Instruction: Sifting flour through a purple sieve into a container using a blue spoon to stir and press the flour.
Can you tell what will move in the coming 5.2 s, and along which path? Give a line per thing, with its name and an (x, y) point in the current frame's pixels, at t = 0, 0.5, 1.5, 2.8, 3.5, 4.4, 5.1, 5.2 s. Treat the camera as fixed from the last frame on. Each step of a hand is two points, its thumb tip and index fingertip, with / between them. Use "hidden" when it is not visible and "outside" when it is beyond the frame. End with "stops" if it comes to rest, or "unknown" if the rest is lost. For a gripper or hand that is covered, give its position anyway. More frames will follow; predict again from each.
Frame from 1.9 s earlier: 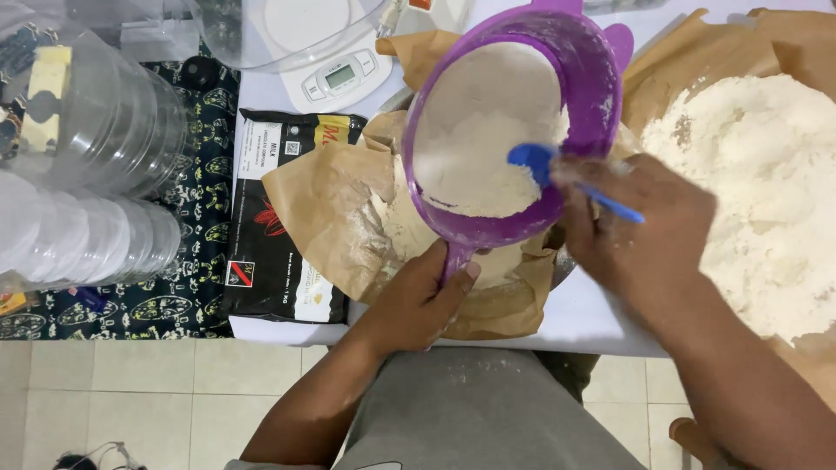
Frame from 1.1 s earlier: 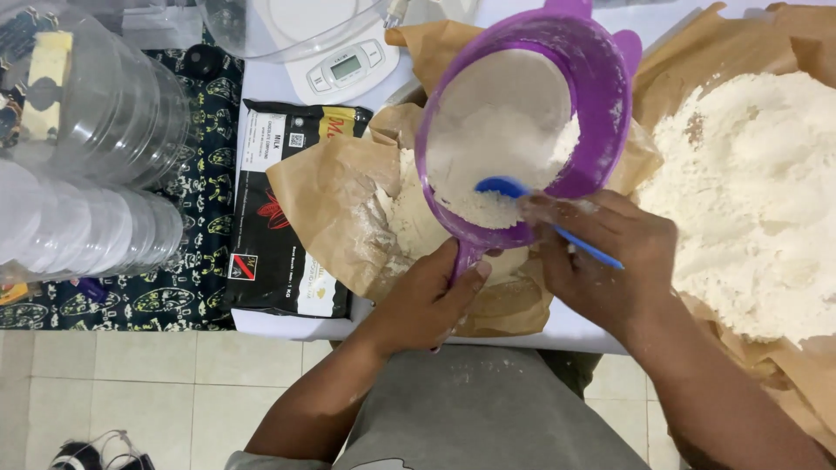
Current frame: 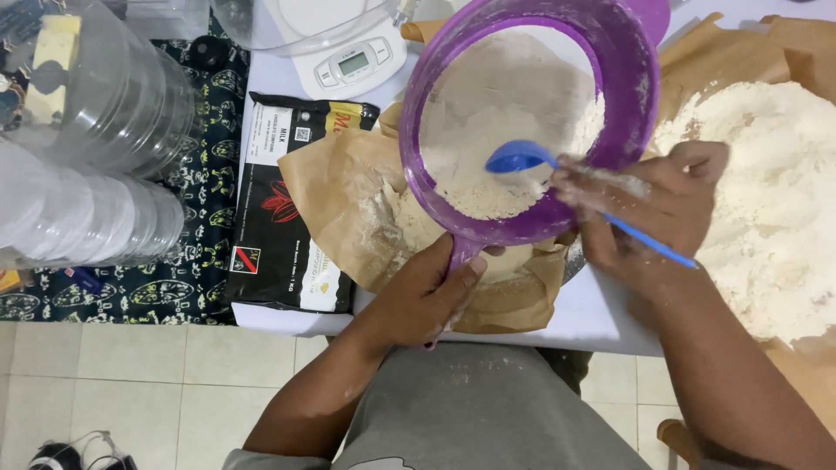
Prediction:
purple plastic sieve: (525, 120) (512, 124) (518, 131) (523, 124) (542, 127) (503, 134) (503, 147) (498, 154)
blue plastic spoon: (585, 198) (564, 220) (583, 177) (572, 210) (555, 196) (568, 173) (529, 135) (573, 124)
left hand: (478, 259)/(500, 247) (477, 260)/(500, 249) (479, 271)/(484, 275) (480, 268)/(496, 260) (487, 272)/(490, 272) (475, 265)/(494, 251) (481, 276)/(493, 276) (480, 277)/(498, 269)
right hand: (600, 180)/(557, 189) (576, 197)/(540, 207) (581, 168)/(554, 172) (564, 195)/(542, 204) (541, 183)/(528, 183) (561, 166)/(551, 171) (516, 136)/(507, 150) (550, 119)/(538, 127)

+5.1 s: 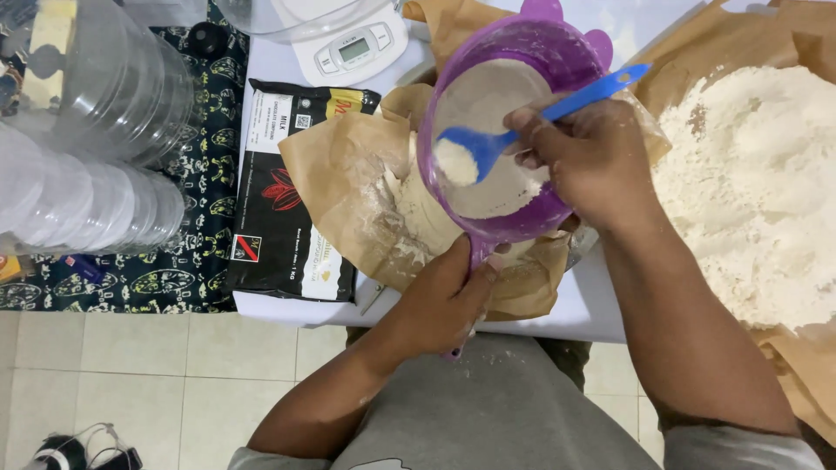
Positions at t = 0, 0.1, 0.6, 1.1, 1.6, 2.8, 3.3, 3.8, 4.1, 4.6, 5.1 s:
purple plastic sieve: (512, 131) (506, 138) (507, 173) (511, 166) (508, 161) (495, 170) (496, 155) (510, 162) (469, 127) (484, 136) (486, 128)
blue plastic spoon: (538, 117) (585, 106) (609, 165) (607, 168) (616, 158) (610, 157) (627, 164) (639, 173) (640, 170) (606, 156) (554, 142)
left hand: (489, 262)/(500, 263) (488, 264)/(505, 256) (488, 282)/(503, 302) (484, 279)/(506, 286) (474, 270)/(498, 262) (448, 286)/(467, 285) (446, 278)/(444, 298) (445, 269)/(455, 277) (431, 266)/(444, 254) (433, 264)/(461, 236) (456, 273)/(451, 270)
right hand: (525, 119)/(516, 134) (561, 100)/(548, 110) (600, 155)/(595, 149) (589, 155)/(585, 146) (609, 151)/(605, 140) (601, 148)/(599, 141) (615, 155)/(615, 144) (628, 157)/(624, 154) (630, 159)/(630, 160) (592, 145)/(587, 145) (534, 135)/(534, 124)

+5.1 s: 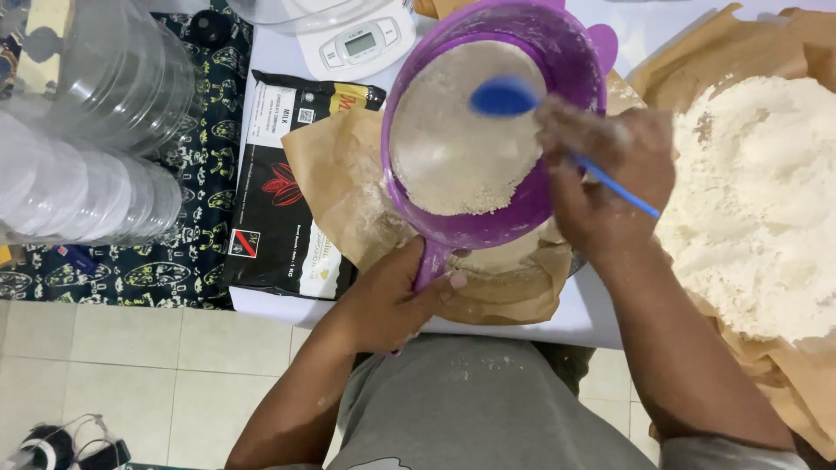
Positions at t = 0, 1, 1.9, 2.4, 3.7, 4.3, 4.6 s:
purple plastic sieve: (492, 128) (507, 124) (524, 142) (520, 161) (522, 155) (532, 152) (533, 155)
blue plastic spoon: (562, 145) (594, 202) (556, 178) (586, 162) (591, 151) (562, 127) (610, 106)
left hand: (456, 275)/(451, 271) (472, 272)/(472, 251) (505, 282)/(488, 283) (487, 273)/(508, 240) (492, 275)/(509, 261) (496, 271)/(515, 236) (498, 274)/(520, 249)
right hand: (541, 137)/(542, 126) (567, 186)/(568, 188) (536, 175)/(533, 188) (570, 150)/(567, 141) (571, 147)/(577, 158) (547, 122)/(549, 150) (579, 100)/(602, 147)

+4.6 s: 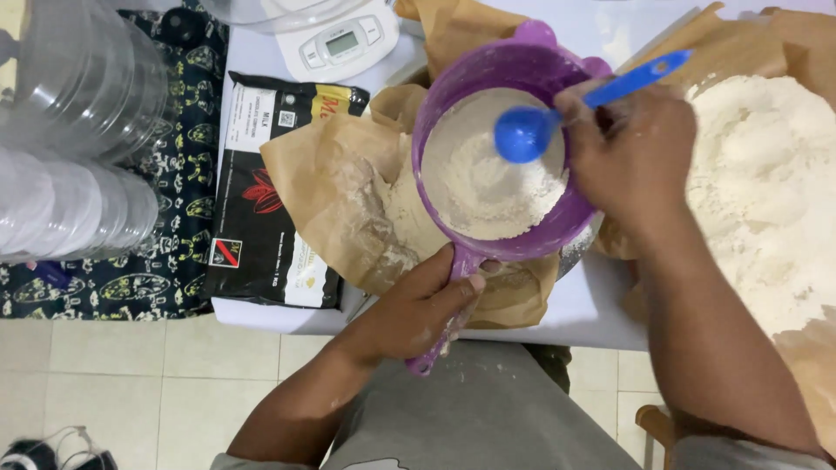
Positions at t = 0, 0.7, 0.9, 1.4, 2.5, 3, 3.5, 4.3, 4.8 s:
purple plastic sieve: (511, 154) (495, 152) (512, 159) (512, 168) (501, 151) (498, 154) (483, 147) (480, 143) (497, 156)
blue plastic spoon: (585, 103) (569, 158) (575, 74) (577, 85) (524, 196) (567, 117) (594, 139) (562, 145) (562, 107)
left hand: (479, 277)/(501, 249) (465, 274)/(482, 240) (478, 286)/(494, 252) (483, 291)/(495, 245) (482, 282)/(489, 282) (471, 277)/(486, 255) (452, 273)/(475, 245) (447, 271)/(466, 231) (459, 287)/(478, 270)
right hand: (554, 98)/(580, 145) (541, 154)/(548, 164) (549, 70)/(551, 94) (558, 87)/(557, 85) (515, 193)/(534, 207) (524, 119)/(519, 114) (572, 127)/(570, 127) (539, 136)/(565, 183) (535, 113)/(571, 157)

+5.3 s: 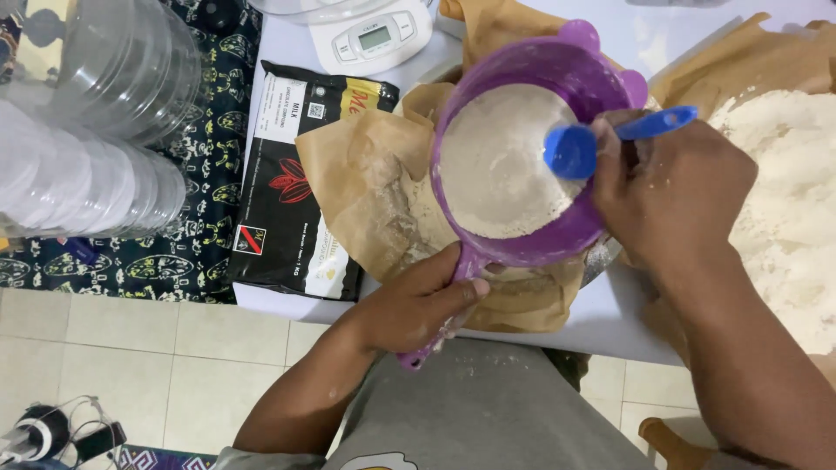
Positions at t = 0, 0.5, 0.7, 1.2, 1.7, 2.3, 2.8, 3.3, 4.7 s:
purple plastic sieve: (533, 155) (533, 165) (553, 196) (532, 166) (539, 173) (529, 165) (536, 174) (521, 184) (455, 117)
blue plastic spoon: (617, 134) (635, 164) (594, 126) (625, 155) (577, 204) (614, 178) (620, 186) (576, 232) (668, 244)
left hand: (484, 284)/(506, 243) (480, 286)/(505, 248) (492, 303)/(519, 267) (472, 289)/(465, 298) (494, 291)/(508, 286) (492, 282)/(518, 266) (497, 293)/(518, 284) (486, 300)/(509, 280) (449, 260)/(468, 244)
right hand: (603, 125)/(602, 140) (615, 152)/(620, 152) (572, 125)/(569, 121) (606, 154)/(601, 143) (568, 202)/(565, 207) (599, 160)/(594, 157) (597, 177)/(596, 178) (556, 224)/(549, 222) (678, 238)/(667, 224)

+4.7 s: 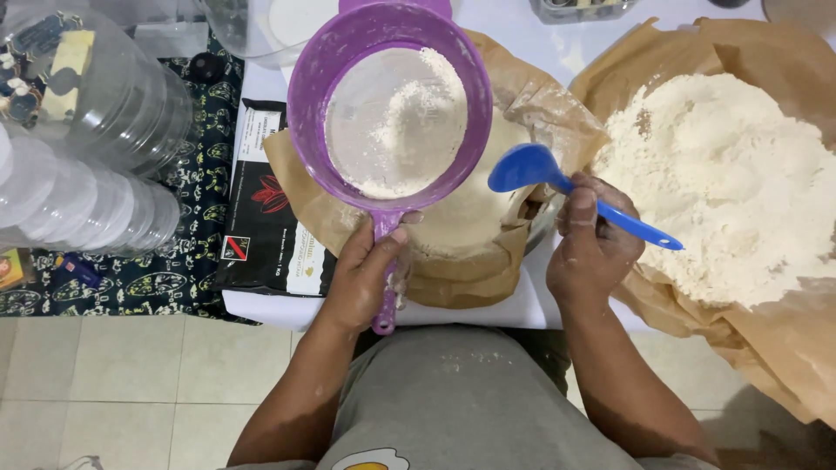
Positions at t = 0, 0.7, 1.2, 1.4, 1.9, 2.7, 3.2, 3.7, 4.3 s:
purple plastic sieve: (389, 111) (419, 116) (451, 159) (460, 148) (472, 141) (478, 150) (468, 151) (475, 148) (484, 153)
blue plastic spoon: (583, 196) (655, 167) (747, 216) (726, 213) (705, 226) (681, 198) (652, 215) stops
left hand: (401, 233)/(419, 221) (432, 248)/(446, 227) (435, 275)/(449, 259) (440, 272)/(455, 238) (440, 259)/(457, 233) (439, 261)/(460, 236) (435, 260)/(455, 234) (444, 256)/(463, 227) (452, 257)/(472, 229)
right hand: (587, 187)/(580, 180) (657, 153)/(636, 161) (784, 190)/(746, 190) (768, 203)/(740, 207) (764, 230)/(731, 232) (729, 217)/(694, 211) (686, 222)/(668, 222) (673, 227)/(665, 220) (669, 233)/(667, 234)

